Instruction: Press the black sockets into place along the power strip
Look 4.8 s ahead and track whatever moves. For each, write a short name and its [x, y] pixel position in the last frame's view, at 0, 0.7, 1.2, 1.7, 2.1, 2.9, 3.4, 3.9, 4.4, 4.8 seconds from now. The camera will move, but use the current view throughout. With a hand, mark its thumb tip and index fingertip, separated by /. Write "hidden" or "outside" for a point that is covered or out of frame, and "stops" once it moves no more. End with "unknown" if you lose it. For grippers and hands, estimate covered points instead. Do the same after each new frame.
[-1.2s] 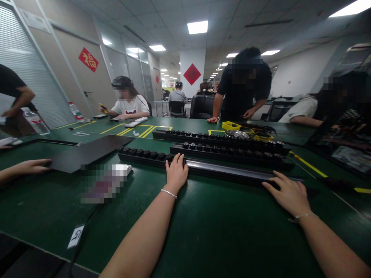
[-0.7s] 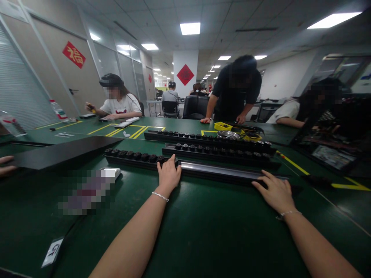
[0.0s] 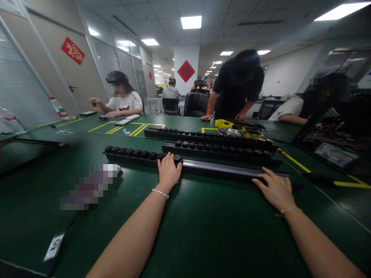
black socket module: [177, 159] [179, 160] [180, 160] [181, 159] [182, 159] [183, 160] [184, 160] stops
left hand: [179, 163]/[173, 155] [180, 163]/[176, 158] [180, 164]/[177, 158] [180, 163]/[178, 159] [180, 164]/[179, 160] [180, 164]/[180, 161] [181, 165]/[181, 162] stops

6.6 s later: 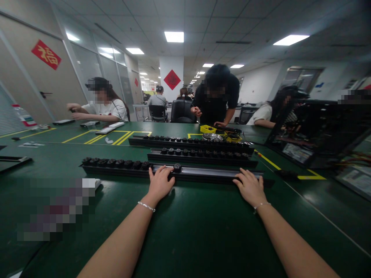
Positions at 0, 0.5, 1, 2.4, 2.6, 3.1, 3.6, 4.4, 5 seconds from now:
black socket module: [177, 168] [178, 168] [179, 168] [181, 169] [182, 168] [183, 168] [184, 168] [186, 168] [187, 168]
left hand: [173, 177]/[174, 170] [173, 177]/[175, 170] [173, 177]/[175, 170] [175, 179]/[177, 169] [177, 180]/[178, 170] [177, 180]/[179, 170] [177, 181]/[180, 170] [182, 184]/[183, 170] [182, 184]/[184, 170]

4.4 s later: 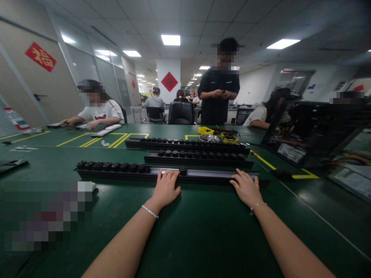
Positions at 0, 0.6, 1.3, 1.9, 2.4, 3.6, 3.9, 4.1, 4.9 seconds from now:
black socket module: [183, 170] [184, 170] [187, 171] [190, 170] [189, 171] [193, 171] [196, 170] [198, 171] [201, 171]
right hand: [232, 180]/[231, 179] [231, 179]/[231, 179] [224, 179]/[223, 174] [187, 170]/[190, 167] [187, 171]/[190, 171] [191, 171]/[194, 171] [194, 171]/[197, 171] [195, 171]/[198, 171] [199, 171]/[201, 171]

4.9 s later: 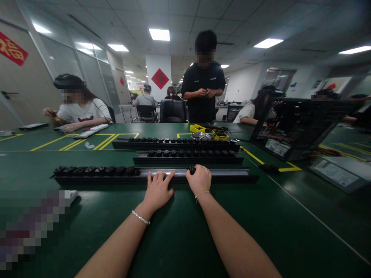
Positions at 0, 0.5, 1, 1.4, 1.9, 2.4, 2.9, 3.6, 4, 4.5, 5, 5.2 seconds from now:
black socket module: [192, 170] [196, 170] [196, 169] [197, 169] [198, 170] [200, 169] [200, 170] [201, 170] [202, 170] [202, 170] [204, 170] [206, 170]
right hand: [190, 170]/[193, 170] [193, 170]/[196, 170] [194, 170]/[197, 170] [195, 170]/[198, 170] [195, 170]/[199, 172] [197, 170]/[201, 169] [198, 170]/[201, 170] [199, 170]/[202, 171] [200, 170]/[202, 171] [201, 170]/[202, 171] [203, 169]/[205, 170] [203, 170]/[206, 170]

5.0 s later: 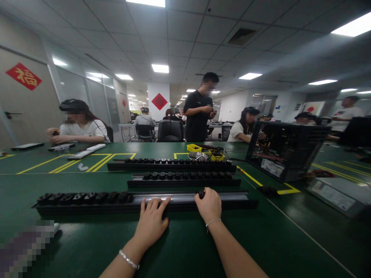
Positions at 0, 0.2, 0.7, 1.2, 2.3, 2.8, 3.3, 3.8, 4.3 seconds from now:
black socket module: [202, 194] [203, 194] [203, 194] [204, 194] [205, 194] [205, 194] [207, 194] [210, 194] [213, 193]
right hand: [200, 193]/[202, 195] [201, 194]/[203, 195] [201, 193]/[203, 195] [202, 194]/[204, 194] [203, 193]/[205, 194] [204, 194]/[206, 196] [204, 194]/[207, 197] [207, 193]/[209, 196] [210, 193]/[213, 196]

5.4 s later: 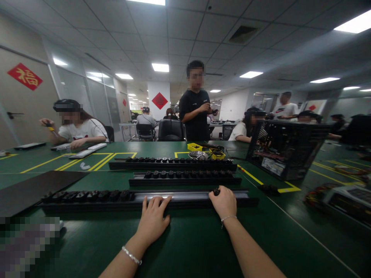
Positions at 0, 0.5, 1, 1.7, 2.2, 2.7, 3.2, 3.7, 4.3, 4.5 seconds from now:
black socket module: [217, 192] [219, 191] [220, 191] [221, 191] [222, 191] [223, 191] [224, 192] [226, 191] stops
right hand: [213, 191]/[216, 195] [215, 191]/[218, 194] [218, 191]/[220, 193] [218, 192]/[221, 193] [219, 192]/[222, 193] [220, 192]/[223, 192] [221, 191]/[224, 192] [223, 192]/[226, 191] stops

